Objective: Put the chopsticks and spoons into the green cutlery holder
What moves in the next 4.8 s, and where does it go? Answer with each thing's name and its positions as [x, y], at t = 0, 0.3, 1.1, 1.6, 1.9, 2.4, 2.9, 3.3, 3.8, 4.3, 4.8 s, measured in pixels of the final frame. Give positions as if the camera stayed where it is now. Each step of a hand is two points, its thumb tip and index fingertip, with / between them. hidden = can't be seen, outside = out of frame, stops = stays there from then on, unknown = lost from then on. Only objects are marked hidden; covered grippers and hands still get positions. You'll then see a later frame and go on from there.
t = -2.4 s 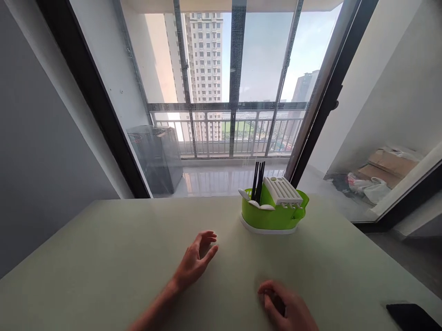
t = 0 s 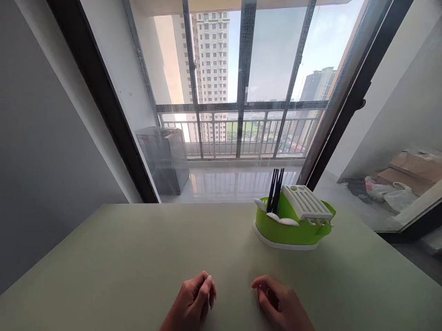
green cutlery holder: [293, 222] [293, 222] [293, 222] [293, 222] [293, 222] [293, 222] [285, 225] [258, 234] [244, 243] stops
bunch of black chopsticks: [275, 191] [275, 191] [275, 191] [275, 191] [275, 191] [275, 191] [275, 191] [275, 191] [275, 191] [225, 218] [120, 300]
left hand: [214, 277]/[211, 301] [216, 279]/[213, 303] [215, 276]/[216, 297] [212, 273]/[217, 299] [215, 276]/[216, 300] [219, 280]/[216, 303] [219, 280]/[217, 303] [203, 268]/[203, 287] [232, 196]/[222, 185] [229, 183]/[224, 185] [136, 198]/[136, 198]
right hand: [255, 290]/[252, 294] [257, 292]/[253, 295] [259, 291]/[253, 294] [259, 291]/[254, 295] [262, 285]/[256, 285] [312, 256]/[334, 238] [295, 263]/[302, 241] [275, 278]/[274, 252] [268, 283]/[263, 261] [274, 282]/[268, 261] [279, 287]/[275, 264]

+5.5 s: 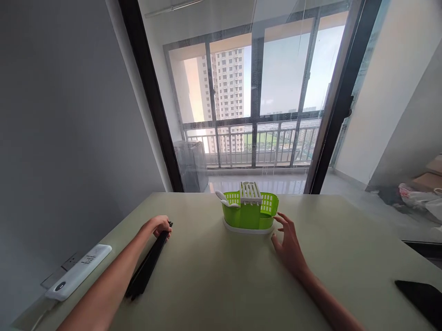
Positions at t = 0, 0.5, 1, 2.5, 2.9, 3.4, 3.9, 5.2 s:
green cutlery holder: [249, 211] [249, 211] [249, 211] [249, 211] [249, 211] [249, 211] [249, 211] [207, 200]
bunch of black chopsticks: [149, 262] [165, 260] stops
bunch of white ceramic spoons: [229, 204] [229, 204] [231, 202] [189, 219] [182, 242] [174, 247] [174, 246] [174, 244]
left hand: [179, 230]/[175, 231] [204, 194]/[202, 189] [233, 187]/[236, 194] [193, 197]/[185, 211] [195, 226]/[181, 228] [189, 231]/[174, 234] [188, 226]/[178, 231] [207, 193]/[207, 184]
right hand: [275, 234]/[274, 218] [280, 232]/[282, 220] [279, 233]/[280, 222] [277, 236]/[277, 227] stops

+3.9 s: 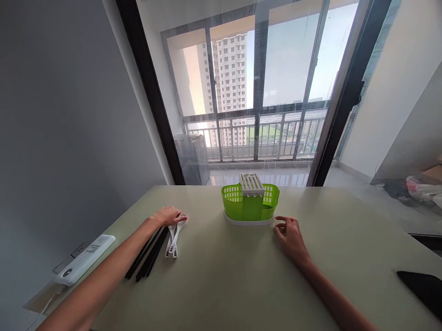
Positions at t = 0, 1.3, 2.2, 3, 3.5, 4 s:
green cutlery holder: [250, 202] [206, 192] [178, 191] stops
left hand: [188, 217]/[178, 222] [205, 184]/[206, 176] [228, 203]/[226, 210] [230, 214]/[224, 229] stops
right hand: [276, 227]/[275, 220] [276, 227]/[274, 220] [272, 229]/[267, 227] [267, 234]/[264, 240] stops

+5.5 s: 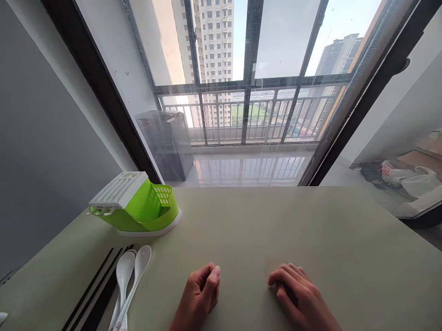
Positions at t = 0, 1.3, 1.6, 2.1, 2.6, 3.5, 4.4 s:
left hand: [221, 267]/[210, 291] [223, 269]/[211, 292] [222, 268]/[211, 291] [222, 268]/[210, 292] [223, 269]/[211, 291] [225, 272]/[214, 296] [89, 322]/[62, 310]

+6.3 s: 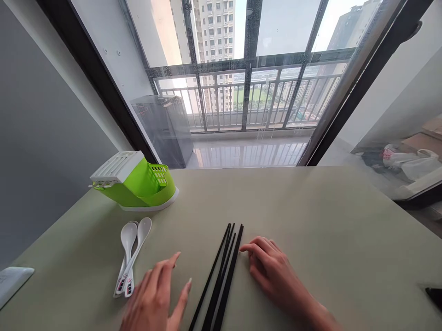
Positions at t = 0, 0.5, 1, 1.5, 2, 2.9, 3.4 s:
green cutlery holder: [135, 184] [135, 184] [135, 184] [135, 184] [135, 184] [139, 185] [178, 182]
bunch of white ceramic spoons: [131, 255] [132, 249] [167, 238] [258, 257] [256, 262] [269, 295] [268, 286]
left hand: [180, 283]/[179, 257] [138, 259]/[120, 261] [159, 260]/[161, 249] [246, 294]/[249, 256] [249, 313]/[251, 262] [150, 183]/[136, 166] [178, 179]/[177, 167]
right hand: [255, 261]/[240, 254] [254, 261]/[240, 254] [253, 261]/[240, 252] [267, 238]/[257, 223] [260, 247]/[247, 239] [258, 246]/[249, 249] [272, 232]/[267, 229]

